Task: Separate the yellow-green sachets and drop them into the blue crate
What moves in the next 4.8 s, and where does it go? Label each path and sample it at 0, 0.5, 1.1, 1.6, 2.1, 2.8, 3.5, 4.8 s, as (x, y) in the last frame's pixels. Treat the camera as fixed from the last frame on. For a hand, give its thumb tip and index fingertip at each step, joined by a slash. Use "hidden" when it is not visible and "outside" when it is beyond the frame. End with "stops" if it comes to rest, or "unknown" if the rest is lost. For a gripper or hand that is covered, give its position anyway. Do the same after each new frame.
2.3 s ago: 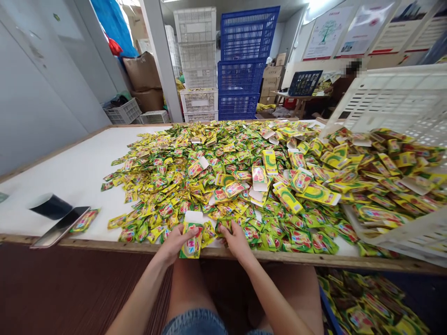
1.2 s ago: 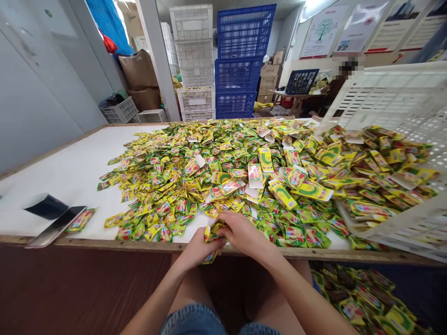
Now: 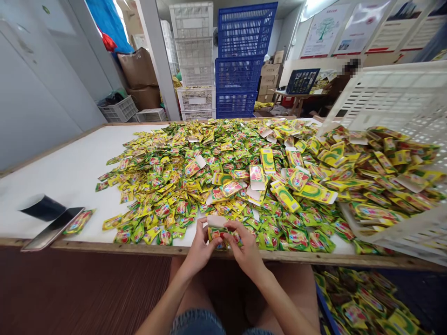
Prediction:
small yellow-green carton: (218, 194) (218, 194) (218, 194) (218, 194) (214, 196) (214, 214) (194, 234) (216, 238)
small yellow-green carton: (233, 187) (233, 187) (233, 187) (233, 187) (233, 187) (230, 204) (239, 209) (239, 209)
bunch of yellow-green sachets: hidden hidden hidden hidden hidden hidden (220, 222) (245, 231)
left hand: (221, 236)/(210, 222) (211, 230)/(210, 218) (217, 229)/(218, 225) (215, 237)/(219, 231) (213, 210)/(210, 204) (204, 213)/(204, 212) (199, 230)/(200, 221) (225, 233)/(225, 226)
right hand: (228, 235)/(225, 227) (227, 229)/(225, 220) (224, 229)/(221, 227) (227, 236)/(221, 233) (345, 251)/(341, 244) (240, 230)/(239, 224) (217, 223)/(213, 214) (245, 232)/(247, 229)

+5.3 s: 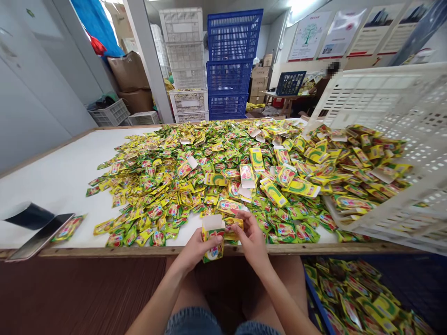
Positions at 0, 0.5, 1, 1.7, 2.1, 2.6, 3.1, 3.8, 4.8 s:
small yellow-green carton: (213, 241) (214, 243) (219, 250) (224, 235) (225, 230) (219, 228) (217, 228) (216, 231) hidden
bunch of yellow-green sachets: (234, 226) (234, 230) (225, 230) hidden hidden hidden hidden hidden hidden
left hand: (224, 238)/(226, 226) (224, 243)/(226, 229) (233, 245)/(228, 245) (235, 234)/(234, 220) (223, 231)/(211, 214) (216, 229)/(213, 224) (213, 227)/(214, 218) (214, 228)/(217, 223) (190, 233)/(192, 229)
right hand: (235, 225)/(237, 215) (233, 232)/(231, 229) (231, 227)/(225, 223) (233, 231)/(226, 227) (234, 227)/(237, 221) (230, 225)/(231, 218) (226, 226)/(221, 218) (225, 227)/(221, 225) (277, 201)/(284, 195)

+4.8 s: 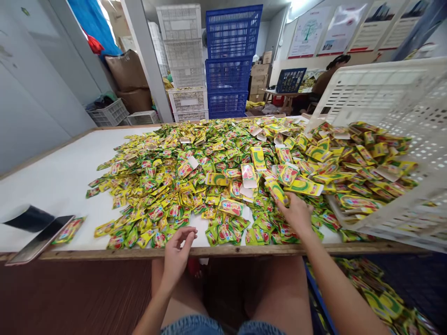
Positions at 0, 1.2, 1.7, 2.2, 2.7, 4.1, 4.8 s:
small yellow-green carton: (276, 192) (199, 240) (199, 237) (199, 237) (214, 235) (222, 238) (218, 227)
bunch of yellow-green sachets: hidden (228, 229) (222, 226) (227, 226) (232, 209) (220, 222) hidden
left hand: (192, 235)/(194, 231) (205, 237)/(207, 230) (205, 236)/(206, 229) (208, 233)/(209, 227) (225, 235)/(223, 233) (234, 237)/(232, 231) (217, 228)/(208, 215)
right hand: (280, 200)/(286, 194) (234, 226)/(236, 227) (222, 235)/(222, 222) (227, 226)/(233, 225) (233, 210)/(231, 204) (223, 223)/(225, 222) (226, 222)/(226, 218)

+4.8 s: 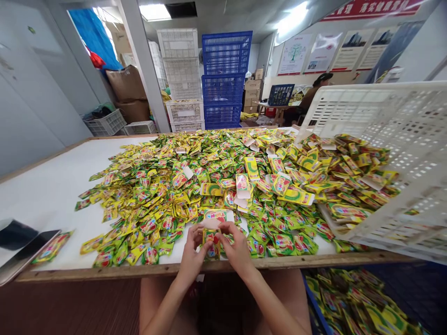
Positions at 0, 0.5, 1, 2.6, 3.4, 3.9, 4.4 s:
small yellow-green carton: (182, 178) (182, 178) (182, 178) (185, 176) (138, 266) (176, 258) (170, 264)
bunch of yellow-green sachets: hidden hidden hidden hidden (179, 213) (198, 233) (212, 235)
left hand: (210, 241)/(202, 227) (207, 239)/(205, 236) (205, 239)/(208, 235) (191, 181)/(187, 169) (143, 255)/(142, 244) (182, 240)/(181, 230) (178, 244)/(178, 234)
right hand: (220, 234)/(220, 230) (216, 232)/(211, 235) (212, 237)/(209, 233) (301, 258)/(300, 251) (180, 213)/(180, 213) (199, 232)/(199, 227) (215, 223)/(214, 220)

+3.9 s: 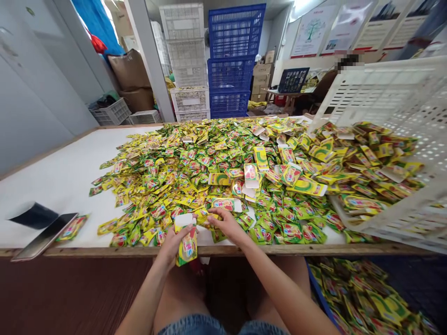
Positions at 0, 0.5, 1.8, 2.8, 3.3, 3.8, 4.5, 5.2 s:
small yellow-green carton: (186, 241) (181, 246) (205, 249) (211, 259) (215, 261) (218, 254) (219, 246) (217, 242)
bunch of yellow-green sachets: (207, 220) (220, 221) (223, 224) (231, 227) (227, 226) (220, 227) (222, 221) (220, 220)
left hand: (192, 225)/(191, 216) (188, 228)/(187, 219) (215, 229)/(215, 227) (220, 239)/(221, 229) (232, 244)/(228, 239) (229, 240)/(228, 238) (229, 229)/(228, 230) (232, 235)/(230, 227)
right hand: (208, 218)/(207, 214) (224, 210)/(222, 207) (225, 227)/(229, 228) (229, 229)/(231, 225) (234, 228)/(231, 223) (230, 231)/(223, 222) (227, 220)/(225, 212) (222, 223)/(224, 211)

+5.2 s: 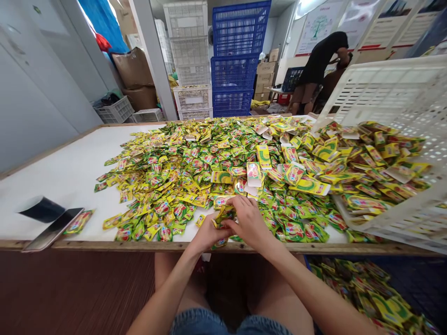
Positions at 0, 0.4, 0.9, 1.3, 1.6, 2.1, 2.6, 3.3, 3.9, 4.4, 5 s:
small yellow-green carton: (221, 237) (220, 237) (220, 241) (219, 236) (219, 235) (220, 231) stops
left hand: (235, 231)/(233, 223) (228, 232)/(231, 225) (225, 232)/(228, 224) (229, 227)/(229, 217) (230, 227)/(230, 219) (228, 228)/(227, 217) (217, 228)/(208, 214) (215, 221)/(211, 210) (218, 219)/(217, 215) (218, 217)/(218, 215) (219, 222)/(219, 216)
right hand: (225, 219)/(227, 208) (222, 225)/(219, 219) (215, 220)/(218, 216) (219, 218)/(223, 209) (223, 218)/(227, 219) (222, 225)/(222, 223) (228, 222)/(228, 218) (227, 217)/(224, 207) (223, 218)/(222, 217) (224, 215)/(223, 217) (225, 214)/(226, 217)

